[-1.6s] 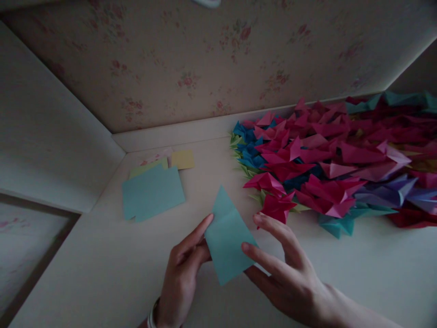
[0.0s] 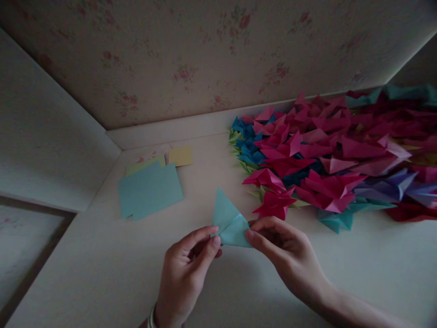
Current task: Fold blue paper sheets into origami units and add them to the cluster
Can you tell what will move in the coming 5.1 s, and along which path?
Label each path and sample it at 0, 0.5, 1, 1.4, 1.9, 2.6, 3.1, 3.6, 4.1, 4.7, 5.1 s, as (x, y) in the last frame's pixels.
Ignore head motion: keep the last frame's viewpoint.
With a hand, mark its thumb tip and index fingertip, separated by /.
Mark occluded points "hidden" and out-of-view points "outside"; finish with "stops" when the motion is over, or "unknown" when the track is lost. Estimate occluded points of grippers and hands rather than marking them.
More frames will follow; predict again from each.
light blue origami paper: (230, 225) (230, 223) (233, 223) (231, 220) (232, 223) (232, 226) (229, 228) (228, 230) (239, 238) (223, 225) (225, 224)
left hand: (219, 238)/(220, 231) (219, 241)/(222, 234) (222, 247)/(225, 237) (217, 245)/(225, 236) (217, 246)/(226, 237) (217, 248)/(221, 231) (224, 240)/(222, 226) (222, 241)/(223, 242) (235, 252)/(241, 250) (215, 230)/(217, 230) (217, 230)/(219, 231)
right hand: (246, 231)/(250, 238) (248, 230)/(251, 231) (250, 224)/(252, 223) (251, 228)/(253, 227) (251, 227)/(253, 226) (250, 226)/(252, 227) (251, 236)/(251, 241) (246, 236)/(243, 233) (232, 263)/(231, 238) (240, 242)/(238, 232) (240, 244)/(239, 228)

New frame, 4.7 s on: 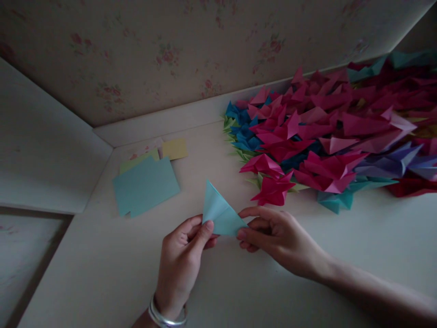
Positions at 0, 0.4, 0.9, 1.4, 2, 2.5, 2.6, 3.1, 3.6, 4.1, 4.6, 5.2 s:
light blue origami paper: (221, 215) (222, 214) (221, 215) (228, 220) (229, 222) (231, 222) (224, 218) (224, 218) (255, 255) (262, 270) (251, 248) (252, 251)
left hand: (213, 221)/(215, 221) (215, 221)/(217, 222) (214, 225)/(214, 219) (224, 229)/(226, 227) (225, 229)/(230, 242) (224, 230)/(223, 254) (218, 223)/(219, 248) (216, 222)/(216, 246) (245, 249)/(236, 280) (252, 258)/(241, 291) (237, 248)/(236, 263) (238, 247)/(237, 262)
right hand: (238, 231)/(236, 221) (239, 233)/(237, 217) (237, 228)/(236, 217) (232, 235)/(230, 233) (235, 230)/(235, 241) (232, 245)/(233, 249) (235, 236)/(237, 245) (240, 237)/(248, 254) (235, 233)/(235, 239) (251, 205)/(250, 223) (256, 232)/(245, 231) (257, 244)/(248, 231)

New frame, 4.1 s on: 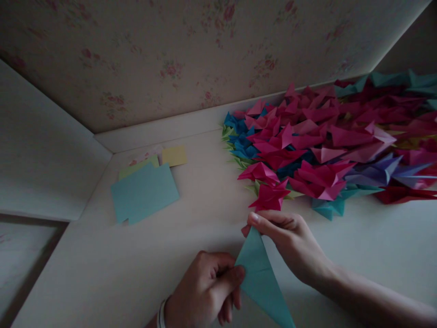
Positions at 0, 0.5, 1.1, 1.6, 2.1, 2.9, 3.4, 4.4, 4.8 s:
light blue origami paper: (260, 276) (249, 254) (250, 257) (248, 252) (246, 250) (238, 259) (240, 265) (244, 288) (232, 267)
left hand: (251, 264)/(240, 299) (236, 254)/(235, 270) (237, 253)/(236, 269) (233, 250)/(231, 268) (226, 237)/(238, 242) (220, 233)/(223, 244) (234, 245)/(237, 243) (229, 249)/(238, 262) (215, 234)/(218, 234)
right hand: (249, 211)/(248, 229) (254, 237)/(244, 236) (256, 249)/(247, 237) (253, 234)/(247, 234) (245, 246)/(241, 208) (253, 229)/(238, 221) (238, 233)/(237, 244) (235, 247)/(237, 264) (238, 241)/(240, 258)

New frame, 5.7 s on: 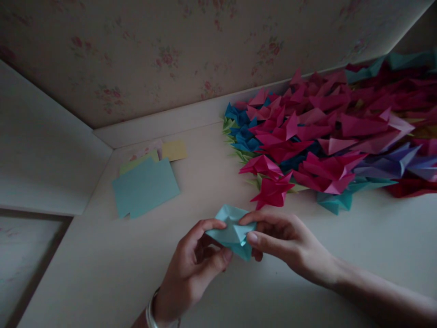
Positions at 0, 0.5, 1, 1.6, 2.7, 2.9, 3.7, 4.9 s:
light blue origami paper: (233, 231) (233, 231) (231, 226) (230, 224) (229, 240) (232, 244) (230, 242) (239, 250)
left hand: (228, 250)/(224, 230) (232, 258)/(236, 238) (234, 252)/(239, 243) (221, 243)/(230, 224) (231, 248)/(234, 237) (232, 250)/(240, 243) (231, 241)/(237, 258) (223, 237)/(229, 220)
right hand: (245, 235)/(236, 229) (240, 250)/(235, 242) (237, 258)/(230, 236) (245, 238)/(232, 225) (245, 248)/(233, 240) (245, 245)/(234, 245) (240, 233)/(236, 245) (239, 226)/(238, 240)

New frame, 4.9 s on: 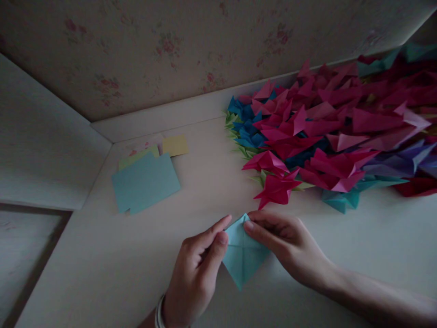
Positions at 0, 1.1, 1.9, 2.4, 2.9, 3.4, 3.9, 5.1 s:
light blue origami paper: (243, 249) (248, 268) (234, 259) (225, 248) (229, 238) (238, 260) (237, 260) (241, 245)
left hand: (226, 235)/(232, 217) (246, 251)/(242, 259) (232, 235)/(230, 252) (225, 229)/(222, 236) (214, 221)/(228, 226) (237, 250)/(244, 245) (239, 252)/(252, 244) (226, 253)/(249, 261)
right hand: (244, 224)/(242, 238) (237, 233)/(239, 248) (237, 240)/(228, 227) (251, 257)/(233, 219) (253, 236)/(243, 233) (251, 242)/(238, 244) (248, 242)/(236, 245) (244, 255)/(248, 230)

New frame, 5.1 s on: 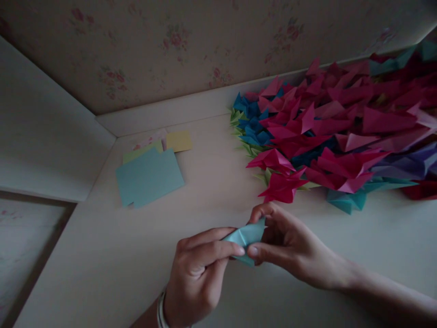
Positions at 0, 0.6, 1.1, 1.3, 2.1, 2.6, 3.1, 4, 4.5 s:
light blue origami paper: (246, 241) (248, 227) (247, 230) (248, 233) (239, 233) (243, 240) (250, 248) (244, 242) (253, 259)
left hand: (231, 248)/(255, 256) (235, 236)/(245, 230) (235, 235)/(241, 241) (236, 235)/(240, 241) (229, 231)/(236, 233) (230, 236)/(237, 242) (238, 241)/(242, 248) (234, 239)/(237, 247) (243, 249)/(249, 260)
right hand: (250, 250)/(253, 226) (250, 233)/(252, 201) (248, 237)/(246, 208) (248, 238)/(246, 210) (245, 241)/(249, 213) (243, 230)/(246, 236) (249, 222)/(261, 247) (240, 251)/(248, 271) (248, 233)/(267, 259)

